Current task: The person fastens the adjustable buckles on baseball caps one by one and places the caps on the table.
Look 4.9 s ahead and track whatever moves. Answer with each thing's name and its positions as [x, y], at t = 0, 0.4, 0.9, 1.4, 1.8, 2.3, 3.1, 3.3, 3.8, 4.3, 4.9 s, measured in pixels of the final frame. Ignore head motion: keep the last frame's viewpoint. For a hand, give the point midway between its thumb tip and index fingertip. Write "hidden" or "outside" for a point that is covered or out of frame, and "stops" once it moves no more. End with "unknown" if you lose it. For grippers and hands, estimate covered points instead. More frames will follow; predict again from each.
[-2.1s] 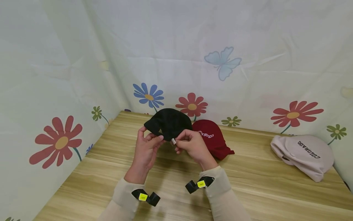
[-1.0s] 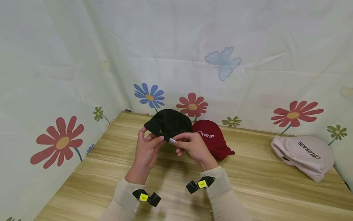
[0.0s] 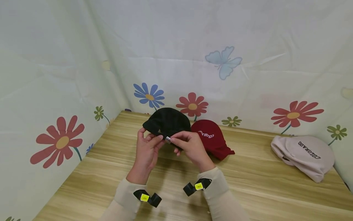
black baseball cap with white R: [168, 122] [167, 122] [168, 122] [166, 122] [165, 123] [165, 124] [166, 130] [165, 133] [159, 132] [157, 136] [156, 134]
left hand: [153, 130] [153, 130] [154, 131] [151, 130] [149, 129] [149, 129] [149, 128] [142, 127] [138, 130] [135, 137] [135, 137]
right hand: [168, 138] [168, 138] [169, 137] [171, 137] [176, 137] [183, 128] [179, 136] [178, 136] [176, 133] [173, 138] [171, 140]

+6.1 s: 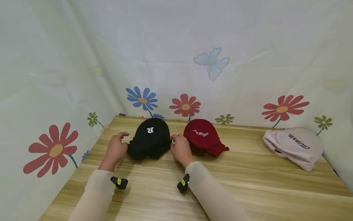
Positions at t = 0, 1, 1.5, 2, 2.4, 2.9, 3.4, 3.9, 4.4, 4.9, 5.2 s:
pale pink Colorado baseball cap: [294, 147] [294, 147] [294, 147] [294, 147] [294, 147] [293, 145] [293, 145] [293, 145] [291, 146] [281, 147] [279, 147]
left hand: [125, 137] [181, 127] [203, 134] [218, 138] [229, 142] [235, 144] [242, 142] [246, 144] [247, 147] [251, 151] [254, 149]
right hand: [168, 140] [207, 139] [231, 143] [262, 150] [289, 155] [303, 161] [302, 160] [302, 159] [302, 154] [301, 146] [299, 145]

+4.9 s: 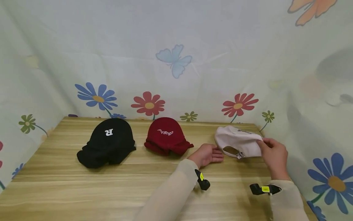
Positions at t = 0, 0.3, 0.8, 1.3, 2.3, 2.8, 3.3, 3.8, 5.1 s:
pale pink Colorado baseball cap: [239, 141] [237, 141] [236, 139] [236, 138] [241, 138] [237, 137] [231, 134] [223, 131] [215, 130]
left hand: [214, 146] [216, 144] [215, 141] [216, 136] [222, 133] [218, 137] [214, 140] [203, 134] [193, 134]
right hand: [254, 139] [252, 138] [250, 140] [251, 141] [238, 153] [237, 151] [233, 147] [226, 142] [220, 142]

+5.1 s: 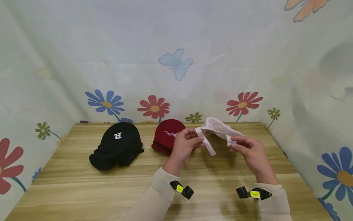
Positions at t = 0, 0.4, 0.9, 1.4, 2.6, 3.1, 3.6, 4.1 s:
pale pink Colorado baseball cap: [220, 129] [219, 127] [216, 130] [216, 129] [211, 129] stops
right hand: [226, 141] [225, 140] [224, 140] [224, 140] [215, 143] stops

